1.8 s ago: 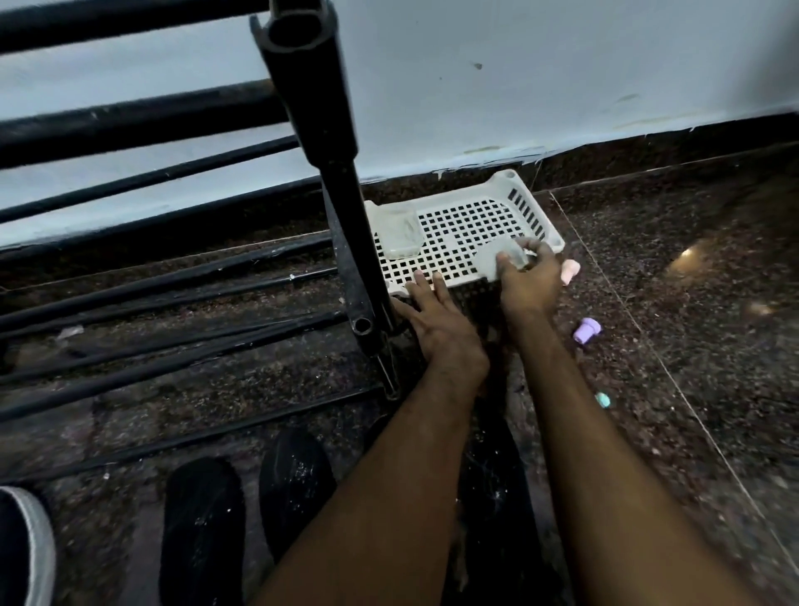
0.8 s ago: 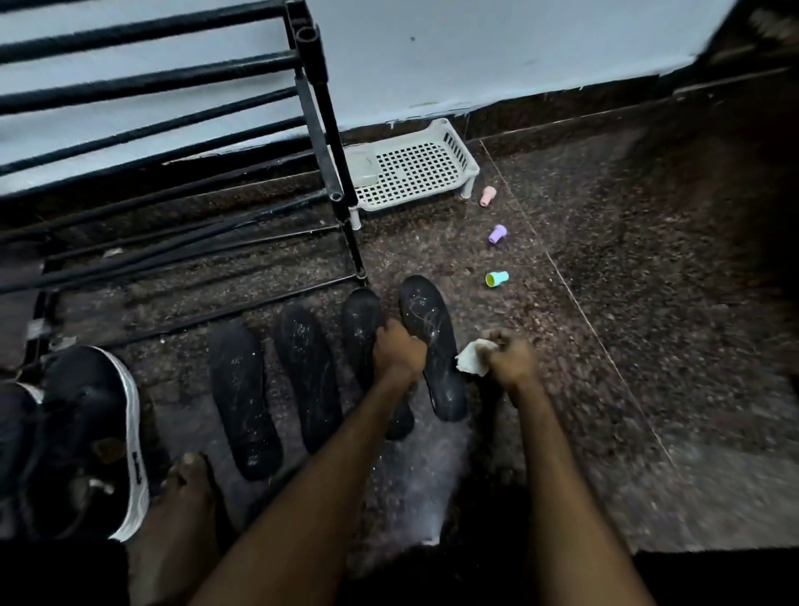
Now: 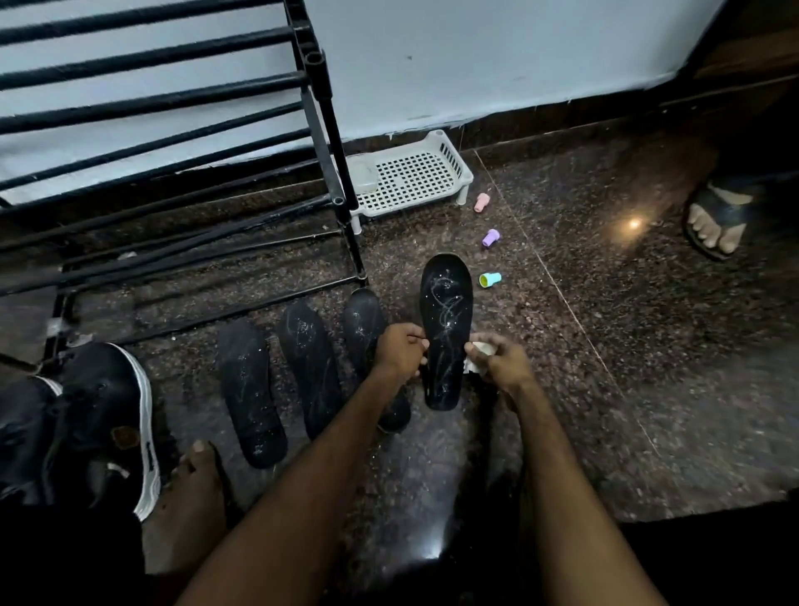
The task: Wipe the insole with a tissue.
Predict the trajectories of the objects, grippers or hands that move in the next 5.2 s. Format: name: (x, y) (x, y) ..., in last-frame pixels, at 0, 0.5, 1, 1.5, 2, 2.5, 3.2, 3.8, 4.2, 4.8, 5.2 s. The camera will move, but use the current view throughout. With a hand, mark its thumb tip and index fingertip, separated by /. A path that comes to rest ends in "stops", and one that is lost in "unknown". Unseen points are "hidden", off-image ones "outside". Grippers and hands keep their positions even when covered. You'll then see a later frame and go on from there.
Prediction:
white tissue: (478, 355) (475, 358) (492, 360) (499, 366) (499, 368) (494, 346) (491, 356) (553, 338) (552, 329) (514, 294) (508, 334)
black insole: (444, 330) (437, 332) (450, 340) (457, 341) (455, 332) (423, 314) (455, 316) (461, 336) (461, 339) (458, 352) (453, 343)
left hand: (421, 343)/(428, 342) (408, 279)/(408, 321) (418, 283)/(423, 316) (407, 266)/(449, 280) (404, 266)/(490, 277) (346, 260)/(446, 251) (406, 254)/(489, 264) (421, 264)/(486, 273) (419, 261)/(495, 273) (425, 271)/(502, 287) (413, 264)/(491, 287)
right hand: (466, 350)/(468, 347) (462, 354)/(464, 349) (477, 360)/(480, 360) (484, 362)/(488, 362) (482, 356)/(486, 364) (497, 348)/(508, 331) (491, 348)/(499, 345) (560, 332)/(568, 329) (562, 324)/(572, 317) (523, 291)/(529, 286) (512, 329)/(515, 326)

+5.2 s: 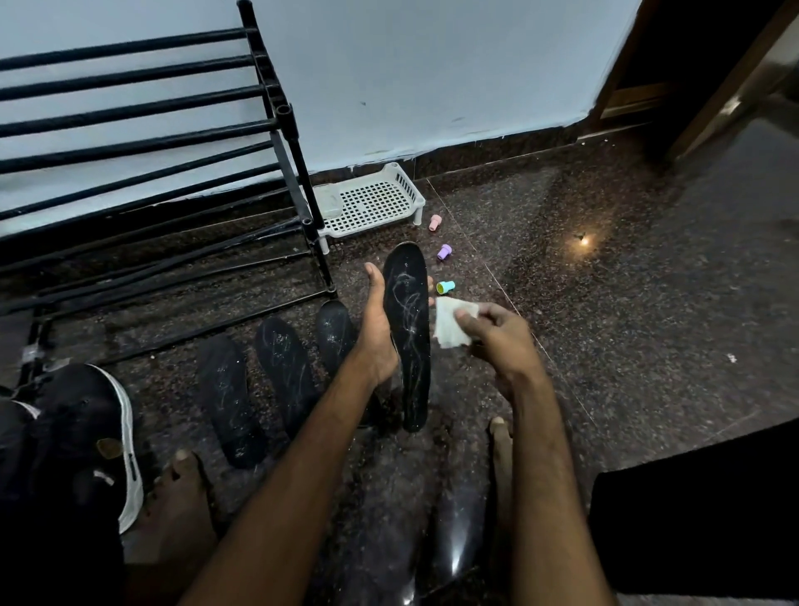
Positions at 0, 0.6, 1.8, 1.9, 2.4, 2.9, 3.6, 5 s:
white tissue: (453, 321) (443, 330) (455, 418) (447, 394) (469, 292) (431, 294) (410, 284) (437, 161)
black insole: (411, 335) (396, 318) (387, 310) (386, 311) (420, 364) (422, 369) (412, 371) (415, 292)
left hand: (371, 266)/(435, 282) (347, 262)/(414, 267) (332, 260)/(402, 259) (332, 260)/(401, 259) (392, 278)/(453, 301) (406, 285)/(449, 298) (396, 286)/(439, 296) (385, 189)/(450, 196)
right hand: (456, 317)/(459, 314) (449, 330)/(455, 331) (450, 410)/(459, 422) (445, 391)/(453, 397) (467, 288)/(472, 283) (433, 302)/(428, 293) (411, 295)/(405, 283) (437, 172)/(435, 153)

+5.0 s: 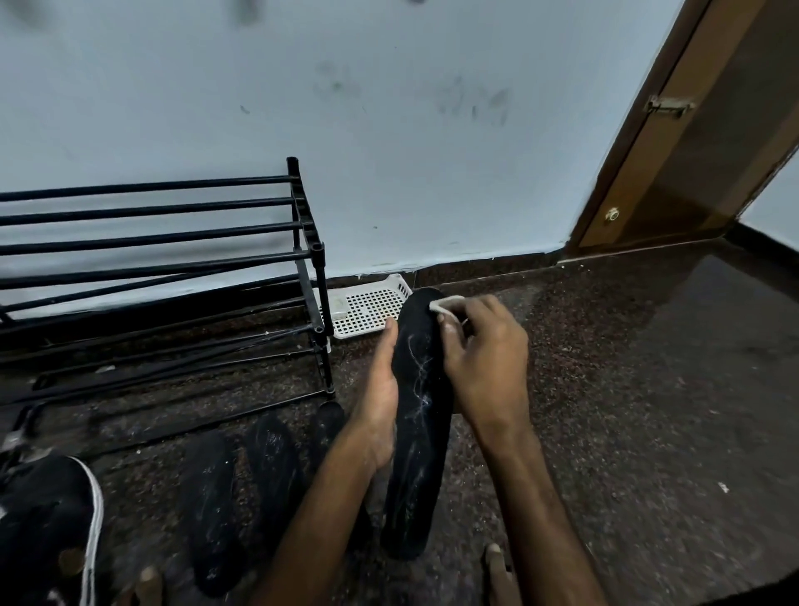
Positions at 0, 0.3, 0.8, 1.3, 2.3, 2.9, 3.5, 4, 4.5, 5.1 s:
white tissue: (444, 306) (431, 306) (469, 312) (491, 292) (425, 322) (444, 346) (422, 326) (446, 337) (455, 351) (487, 337)
black insole: (421, 416) (412, 411) (432, 428) (431, 433) (418, 441) (411, 435) (417, 448) stops
left hand: (399, 323)/(454, 334) (391, 316)/(448, 325) (418, 329)/(469, 342) (411, 336)/(469, 355) (395, 342)/(445, 346) (386, 339)/(446, 354) (399, 342)/(452, 351) (402, 345)/(454, 361) (394, 341)/(449, 365) (396, 344)/(446, 363)
right hand: (445, 315)/(444, 300) (430, 320)/(427, 304) (468, 322)/(467, 306) (490, 306)/(495, 288) (425, 336)/(421, 317) (441, 355)/(435, 344) (424, 340)/(419, 325) (445, 348)/(442, 334) (455, 364)/(449, 350) (489, 346)/(489, 329)

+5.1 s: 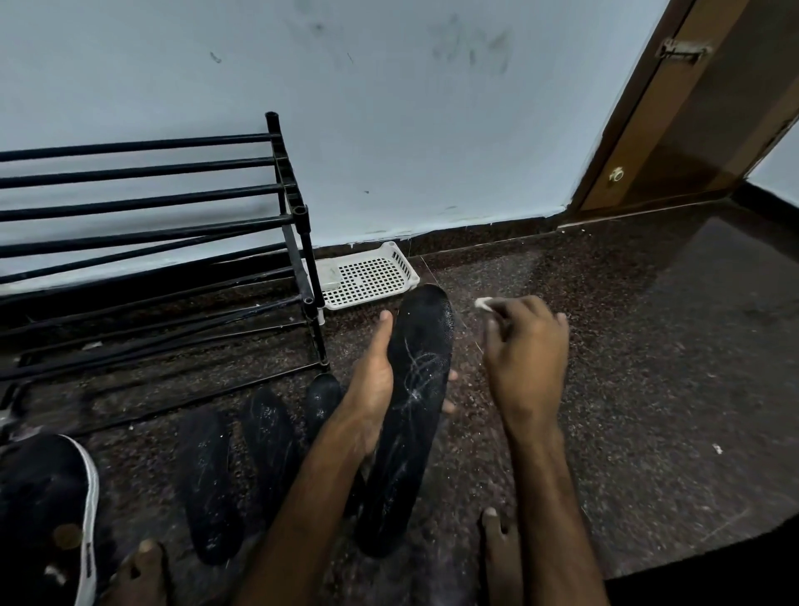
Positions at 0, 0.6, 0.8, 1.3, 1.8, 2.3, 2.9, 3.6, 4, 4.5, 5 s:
white tissue: (484, 305) (420, 300) (479, 312) (425, 311) (411, 318) (425, 306) (421, 316) (427, 322) (420, 326) (397, 323) (433, 295)
left hand: (387, 314)/(441, 333) (406, 328)/(442, 340) (383, 325)/(432, 343) (402, 328)/(445, 338) (391, 320)/(444, 328) (404, 322)/(449, 327) (394, 317)/(439, 321) (379, 318)/(440, 325) (371, 319)/(443, 327) (371, 316)/(436, 325) (369, 312)/(440, 326)
right hand: (486, 314)/(487, 296) (436, 300)/(441, 290) (489, 310)/(497, 299) (427, 319)/(423, 305) (413, 329)/(406, 316) (428, 323)/(422, 304) (421, 324)/(420, 308) (428, 329)/(426, 314) (424, 330)/(420, 317) (405, 325)/(399, 310) (438, 305)/(439, 286)

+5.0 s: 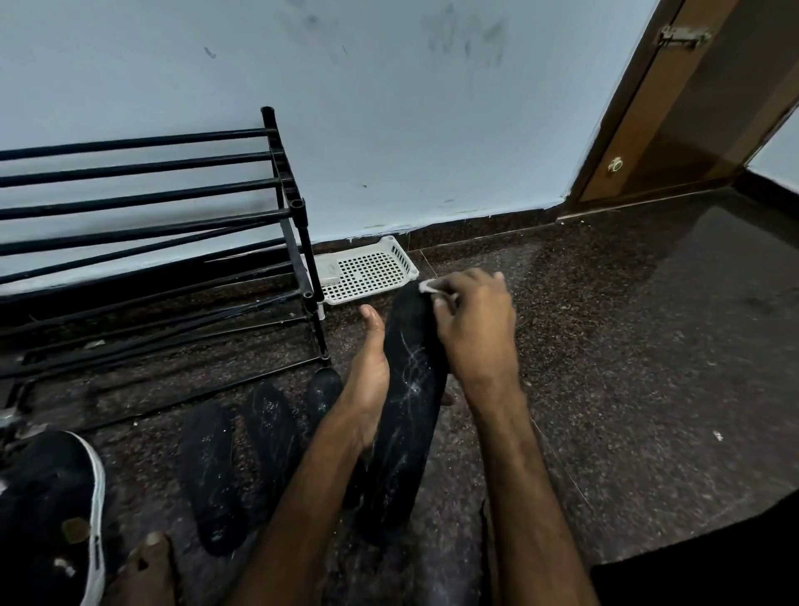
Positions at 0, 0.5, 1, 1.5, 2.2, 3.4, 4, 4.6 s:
white tissue: (431, 286) (448, 319) (454, 312) (431, 315) (423, 318) (430, 312) (410, 317) (390, 305)
black insole: (407, 409) (402, 406) (408, 396) (408, 373) (412, 371) (415, 376) (405, 375) (410, 383)
right hand: (436, 295)/(437, 277) (445, 309)/(442, 311) (449, 309)/(448, 306) (427, 327)/(422, 317) (423, 326)/(421, 321) (429, 316)/(425, 308) (413, 320)/(408, 310) (395, 315)/(385, 304)

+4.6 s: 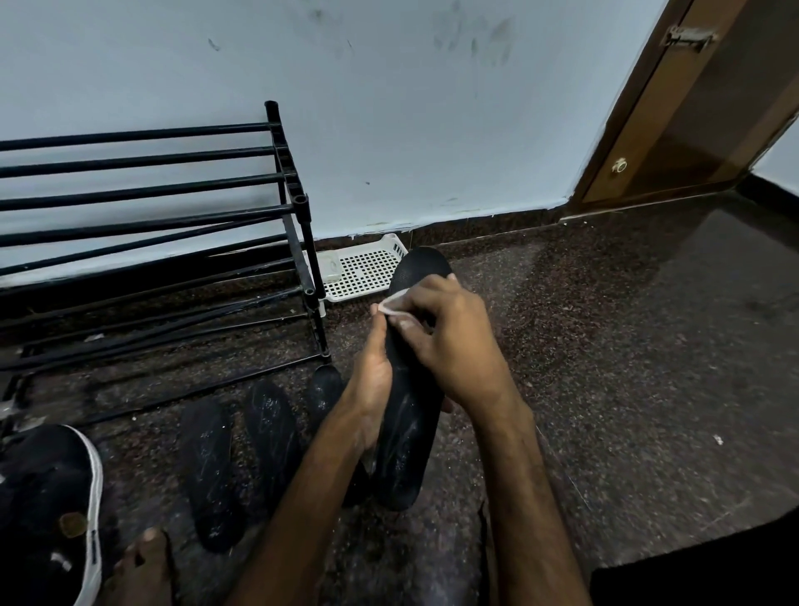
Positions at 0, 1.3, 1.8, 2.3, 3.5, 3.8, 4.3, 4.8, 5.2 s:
white tissue: (393, 304) (456, 289) (438, 281) (431, 319) (514, 322) (422, 302) (447, 330) (459, 355) (434, 295)
black insole: (412, 382) (413, 388) (415, 388) (406, 389) (405, 381) (404, 383) (402, 381) (391, 376) (396, 383)
left hand: (383, 305)/(438, 312) (403, 314)/(463, 344) (408, 315)/(469, 346) (401, 313)/(459, 343) (384, 311)/(439, 329) (387, 311)/(439, 328) (385, 309)/(440, 331) (370, 304)/(428, 327) (379, 312)/(431, 337)
right hand: (398, 314)/(389, 302) (458, 298)/(457, 283) (435, 294)/(431, 280) (430, 324)/(424, 313) (510, 326)/(517, 314) (429, 317)/(421, 299) (455, 335)/(448, 320) (461, 356)/(454, 344) (448, 287)/(450, 277)

